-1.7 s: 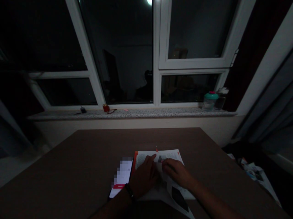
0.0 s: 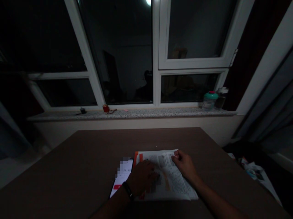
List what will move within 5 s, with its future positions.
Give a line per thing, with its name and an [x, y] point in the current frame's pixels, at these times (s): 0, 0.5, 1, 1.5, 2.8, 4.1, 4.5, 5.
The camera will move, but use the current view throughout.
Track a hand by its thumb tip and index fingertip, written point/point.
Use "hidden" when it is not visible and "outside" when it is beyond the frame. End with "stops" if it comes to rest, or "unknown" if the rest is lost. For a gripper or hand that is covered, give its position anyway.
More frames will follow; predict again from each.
small pink eraser: [179, 157] [178, 155] [174, 158] [172, 159] [162, 165] [172, 162] [169, 163] [168, 163]
left hand: [156, 174]/[155, 173] [154, 176]/[158, 166] [153, 177]/[156, 163] [157, 182]/[160, 167] [157, 177]/[162, 161] [155, 177]/[160, 164] [156, 177]/[160, 164] [154, 171]/[155, 161]
right hand: [174, 156]/[175, 159] [175, 156]/[176, 153] [171, 161]/[171, 155] [174, 164]/[169, 158] [165, 173]/[161, 166] [170, 163]/[167, 162] [169, 167]/[164, 160] [169, 167]/[163, 161]

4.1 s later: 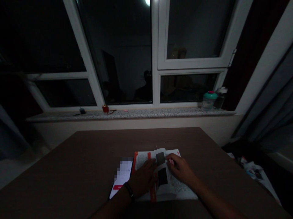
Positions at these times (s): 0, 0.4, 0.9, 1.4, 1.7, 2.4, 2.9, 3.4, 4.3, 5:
small pink eraser: [172, 162] [169, 163] [168, 163] [166, 165] [166, 166] [165, 167] [165, 167] [165, 167] [175, 162] [176, 161]
left hand: [155, 177]/[160, 164] [156, 177]/[160, 164] [154, 171]/[155, 161] [157, 174]/[157, 159] [156, 175]/[157, 163] [156, 178]/[157, 163] stops
right hand: [170, 163]/[167, 162] [169, 167]/[164, 160] [169, 167]/[163, 161] [167, 170]/[162, 164] [167, 170]/[161, 164] [167, 172]/[160, 165] [166, 172]/[160, 165] [166, 172]/[160, 165] [171, 167]/[172, 164] [172, 164]/[173, 164]

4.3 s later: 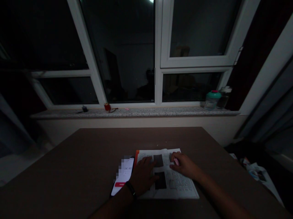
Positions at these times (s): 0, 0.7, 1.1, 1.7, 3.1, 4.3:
small pink eraser: [176, 161] [177, 160] [176, 162] [174, 164] [175, 163] [167, 169]
right hand: [172, 166]/[173, 163] [173, 163]/[174, 163] [172, 167]/[173, 163] [172, 166]/[171, 166] [172, 167]/[171, 165] [168, 180]/[161, 167]

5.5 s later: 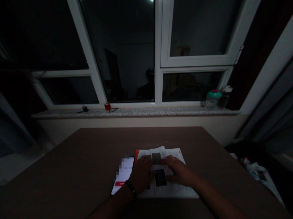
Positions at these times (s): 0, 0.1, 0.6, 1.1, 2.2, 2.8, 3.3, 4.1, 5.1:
small pink eraser: [167, 168] [167, 168] [166, 168] [166, 168] [174, 166] [174, 167] [173, 163] [173, 161] [168, 158]
left hand: [154, 173]/[155, 160] [155, 173]/[155, 160] [156, 176]/[157, 162] [158, 179]/[161, 162] [156, 178]/[158, 163] [155, 179]/[159, 165] [156, 182]/[159, 165] [155, 184]/[160, 165] [157, 180]/[161, 165]
right hand: [169, 180]/[161, 165] [168, 180]/[161, 165] [168, 179]/[160, 165] [167, 179]/[159, 165] [173, 176]/[169, 167] [172, 175]/[170, 169] [170, 167]/[169, 165] [169, 165]/[169, 162] [169, 161]/[166, 156]

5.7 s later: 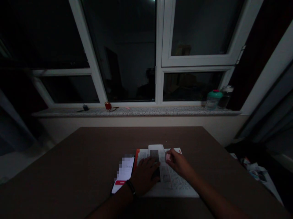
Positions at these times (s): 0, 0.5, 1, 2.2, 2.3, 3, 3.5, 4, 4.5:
small pink eraser: [168, 157] [168, 164] [169, 162] [168, 162] [168, 165] [168, 164] [168, 167] [169, 178] [168, 167]
right hand: [168, 161]/[168, 157] [168, 169]/[170, 164] [168, 168]/[170, 163] [168, 168]/[169, 163] [168, 171]/[170, 166] [168, 171]/[170, 165] [168, 174]/[171, 168] [172, 189]/[171, 176] [169, 174]/[170, 168]

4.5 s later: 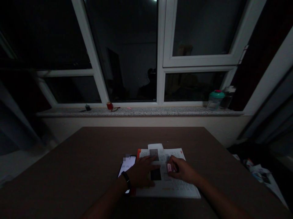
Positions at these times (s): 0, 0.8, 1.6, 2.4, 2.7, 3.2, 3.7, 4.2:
small pink eraser: [169, 167] [172, 171] [169, 169] [168, 167] [170, 175] [171, 165] [168, 163] [168, 167]
left hand: [154, 188]/[161, 167] [161, 185]/[166, 170] [160, 184]/[164, 167] [160, 184]/[164, 167] [160, 184]/[164, 167] [161, 184]/[163, 171] stops
right hand: [170, 174]/[171, 168] [173, 180]/[171, 171] [169, 172]/[167, 172] [168, 170]/[167, 170] [171, 180]/[169, 180] [173, 170]/[167, 165] [170, 169]/[167, 162] [169, 170]/[169, 170]

